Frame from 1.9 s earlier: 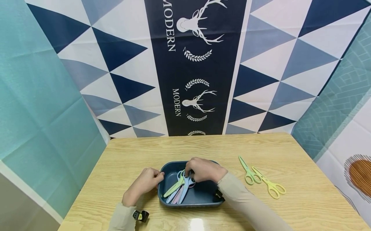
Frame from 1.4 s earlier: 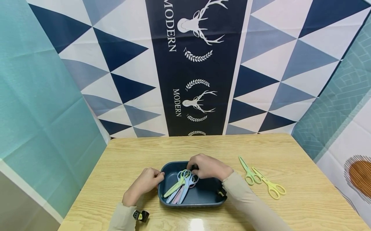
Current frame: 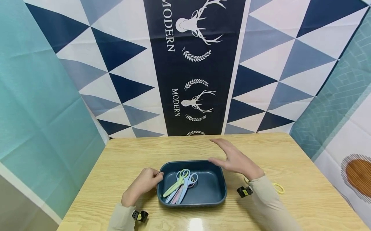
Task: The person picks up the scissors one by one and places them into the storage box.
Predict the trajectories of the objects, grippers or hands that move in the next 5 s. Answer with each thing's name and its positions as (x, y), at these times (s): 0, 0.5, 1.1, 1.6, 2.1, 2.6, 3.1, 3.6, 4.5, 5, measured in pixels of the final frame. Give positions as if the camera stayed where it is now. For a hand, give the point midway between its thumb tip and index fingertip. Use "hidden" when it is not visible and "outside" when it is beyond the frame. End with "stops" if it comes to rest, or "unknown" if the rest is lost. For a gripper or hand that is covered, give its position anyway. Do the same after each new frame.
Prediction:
right hand: (216, 149) (235, 150) (249, 155) (254, 164) (252, 173) (255, 177) (257, 174) (257, 172) stops

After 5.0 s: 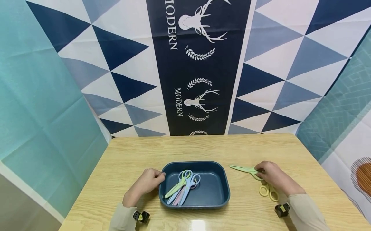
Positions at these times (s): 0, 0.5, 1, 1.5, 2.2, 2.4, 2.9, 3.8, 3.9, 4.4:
light green scissors: (251, 171) (247, 169) (245, 164) (242, 161) (236, 158) (234, 158) (229, 156) (218, 154) (217, 154) (211, 156)
right hand: (261, 173) (257, 171) (256, 166) (254, 163) (247, 159) (246, 158) (240, 157) (229, 154) (229, 155) (222, 156)

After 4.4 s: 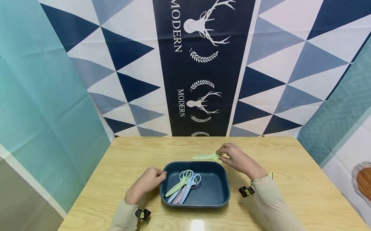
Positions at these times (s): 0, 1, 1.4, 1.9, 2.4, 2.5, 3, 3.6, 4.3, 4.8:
light green scissors: (212, 157) (202, 160) (199, 161) (195, 163) (192, 165) (190, 166) (187, 169) (184, 173) (183, 176) (182, 178)
light blue scissors: (190, 185) (190, 185) (190, 185) (190, 185) (190, 185) (190, 185) (190, 185) (190, 185) (192, 189) (195, 193)
right hand: (223, 157) (214, 160) (210, 160) (206, 161) (202, 164) (201, 164) (198, 167) (195, 171) stops

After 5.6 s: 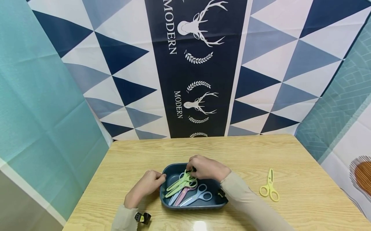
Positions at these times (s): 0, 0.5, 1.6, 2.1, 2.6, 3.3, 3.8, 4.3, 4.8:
right hand: (194, 173) (198, 170) (220, 160) (241, 160) (260, 165) (275, 173) (273, 176) (265, 174) (267, 172)

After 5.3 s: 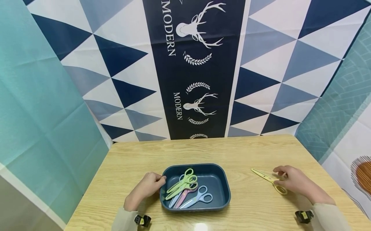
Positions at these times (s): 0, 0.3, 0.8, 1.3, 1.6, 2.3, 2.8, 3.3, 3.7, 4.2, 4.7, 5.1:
yellow scissors: (270, 179) (271, 178) (269, 173) (270, 172) (270, 171) (268, 172) (267, 170) (264, 167) (260, 164) (255, 162) (248, 160) (242, 157)
right hand: (280, 177) (281, 178) (282, 171) (282, 172) (282, 172) (280, 174) (280, 172) (276, 168) (272, 165) (267, 161) (260, 159) (254, 156)

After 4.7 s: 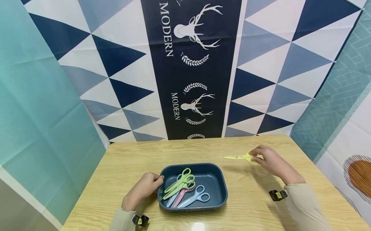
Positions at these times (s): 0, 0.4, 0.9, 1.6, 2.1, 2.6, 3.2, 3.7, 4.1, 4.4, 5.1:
yellow scissors: (244, 157) (238, 155) (233, 155) (222, 154) (216, 156) (211, 157) (204, 159) (199, 162) (197, 163) (195, 165) (190, 169)
right hand: (256, 158) (250, 155) (244, 154) (234, 154) (229, 156) (223, 156) (216, 159) (212, 162) (209, 163) (208, 165) (202, 168)

